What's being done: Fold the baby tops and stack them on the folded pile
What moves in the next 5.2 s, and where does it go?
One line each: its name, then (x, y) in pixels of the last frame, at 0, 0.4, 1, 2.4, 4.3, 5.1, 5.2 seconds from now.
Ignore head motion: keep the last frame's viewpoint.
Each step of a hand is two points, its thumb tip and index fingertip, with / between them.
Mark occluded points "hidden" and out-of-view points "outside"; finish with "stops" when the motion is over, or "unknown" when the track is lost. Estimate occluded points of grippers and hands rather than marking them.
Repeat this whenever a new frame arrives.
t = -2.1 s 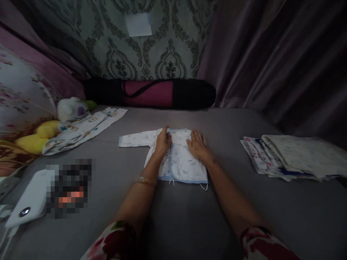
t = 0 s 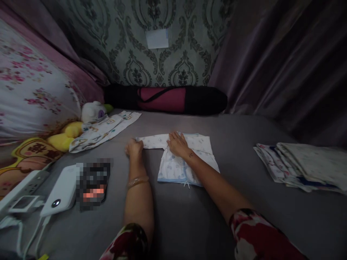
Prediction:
left hand: (141, 143)/(139, 143) (140, 131)/(138, 133) (164, 121)/(161, 126) (170, 145)/(173, 134) unknown
right hand: (168, 141)/(169, 135) (166, 143)/(169, 135) (165, 142)/(167, 136) (194, 140)/(192, 138) (174, 144)/(177, 137) (172, 139)/(174, 132) (178, 140)/(181, 132)

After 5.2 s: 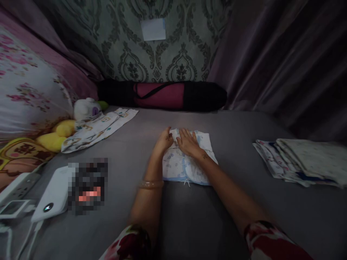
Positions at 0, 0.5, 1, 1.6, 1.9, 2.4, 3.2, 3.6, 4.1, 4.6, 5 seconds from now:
white baby top with blue trim: (189, 156) (189, 156) (189, 156) (189, 156) (189, 156) (188, 156) (189, 157) (190, 157) (193, 168) (193, 155) (191, 152)
left hand: (171, 135)/(171, 127) (180, 140)/(183, 136) (184, 138)/(178, 132) (185, 140)/(179, 134) (181, 140)/(178, 133) (164, 166)/(161, 158) (159, 173)/(166, 166) (162, 178)/(173, 174) (163, 186)/(169, 181) (168, 148)/(170, 145) (169, 143)/(167, 140)
right hand: (178, 137)/(180, 130) (186, 139)/(188, 132) (193, 138)/(196, 132) (202, 145)/(203, 137) (218, 168)/(213, 159) (218, 177)/(217, 170) (223, 180)/(214, 176) (228, 184)/(213, 178) (236, 192)/(224, 184) (219, 152)/(213, 147) (212, 146)/(212, 143)

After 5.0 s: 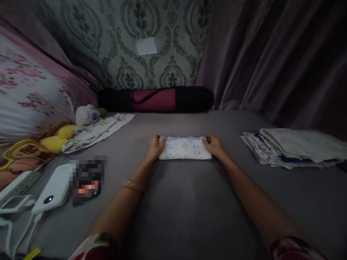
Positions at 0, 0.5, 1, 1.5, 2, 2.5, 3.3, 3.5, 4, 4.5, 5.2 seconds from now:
left hand: (164, 140)/(161, 138) (161, 139)/(162, 139) (159, 136)/(159, 138) (181, 150)/(180, 142) (181, 149)/(179, 142) (180, 146)/(180, 140) (180, 147)/(178, 141) (177, 145)/(174, 138) (170, 144)/(166, 137) (164, 140)/(164, 134) (153, 133)/(157, 133)
right hand: (204, 140)/(204, 139) (205, 140)/(205, 139) (207, 137)/(205, 139) (184, 150)/(181, 141) (184, 151)/(181, 142) (182, 149)/(179, 141) (184, 148)/(182, 141) (189, 146)/(188, 138) (195, 144)/(196, 136) (192, 146)/(191, 138) (175, 147)/(177, 140)

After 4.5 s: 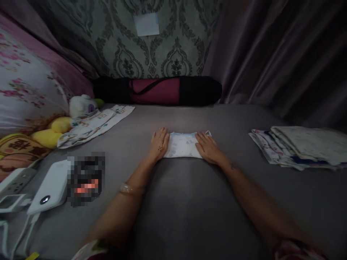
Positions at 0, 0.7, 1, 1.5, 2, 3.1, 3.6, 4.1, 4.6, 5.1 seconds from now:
white baby top with blue trim: (185, 144) (185, 144) (185, 144) (185, 144) (185, 144) (191, 132) (190, 139) stops
left hand: (168, 135)/(167, 129) (155, 129)/(160, 127) (153, 128)/(158, 127) (156, 128)/(160, 128) (168, 137)/(168, 132) (171, 120)/(171, 116) (166, 144)/(172, 146) (184, 135)/(186, 127) (186, 139)/(183, 132) (180, 134)/(178, 130)
right hand: (197, 143)/(196, 134) (179, 143)/(180, 135) (174, 142)/(176, 133) (159, 146)/(160, 136) (188, 136)/(184, 130) (213, 125)/(210, 123) (217, 144)/(206, 145) (194, 135)/(191, 127) (188, 141)/(186, 132) (183, 139)/(182, 131)

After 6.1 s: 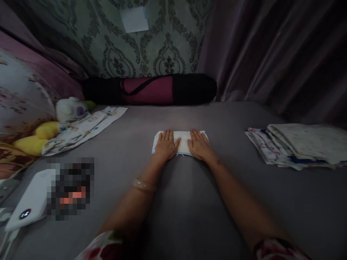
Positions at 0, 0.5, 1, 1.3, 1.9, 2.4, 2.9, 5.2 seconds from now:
white baby top with blue trim: (182, 143) (182, 143) (182, 143) (182, 143) (182, 143) (182, 143) (182, 143) (228, 135)
left hand: (179, 139)/(172, 131) (171, 138)/(165, 131) (160, 127)/(162, 126) (153, 125)/(158, 130) (151, 125)/(157, 129) (165, 128)/(168, 125) (173, 137)/(167, 131) (215, 121)/(210, 121)
right hand: (189, 140)/(191, 132) (194, 139)/(198, 131) (179, 140)/(179, 130) (177, 140)/(177, 133) (160, 138)/(163, 130) (169, 134)/(170, 127) (184, 138)/(187, 131) (260, 133)/(262, 137)

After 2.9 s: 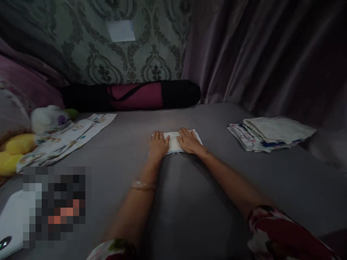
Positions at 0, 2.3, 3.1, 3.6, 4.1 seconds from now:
white baby top with blue trim: (175, 142) (216, 129) (291, 121) (289, 122) (272, 124)
left hand: (168, 137)/(162, 132) (205, 118)/(200, 119) (275, 116)/(268, 118) (270, 125)/(268, 126) (268, 131)/(265, 133)
right hand: (178, 137)/(180, 131) (240, 126)/(241, 128) (319, 109)/(317, 107) (320, 110)/(313, 110) (306, 119)/(303, 117)

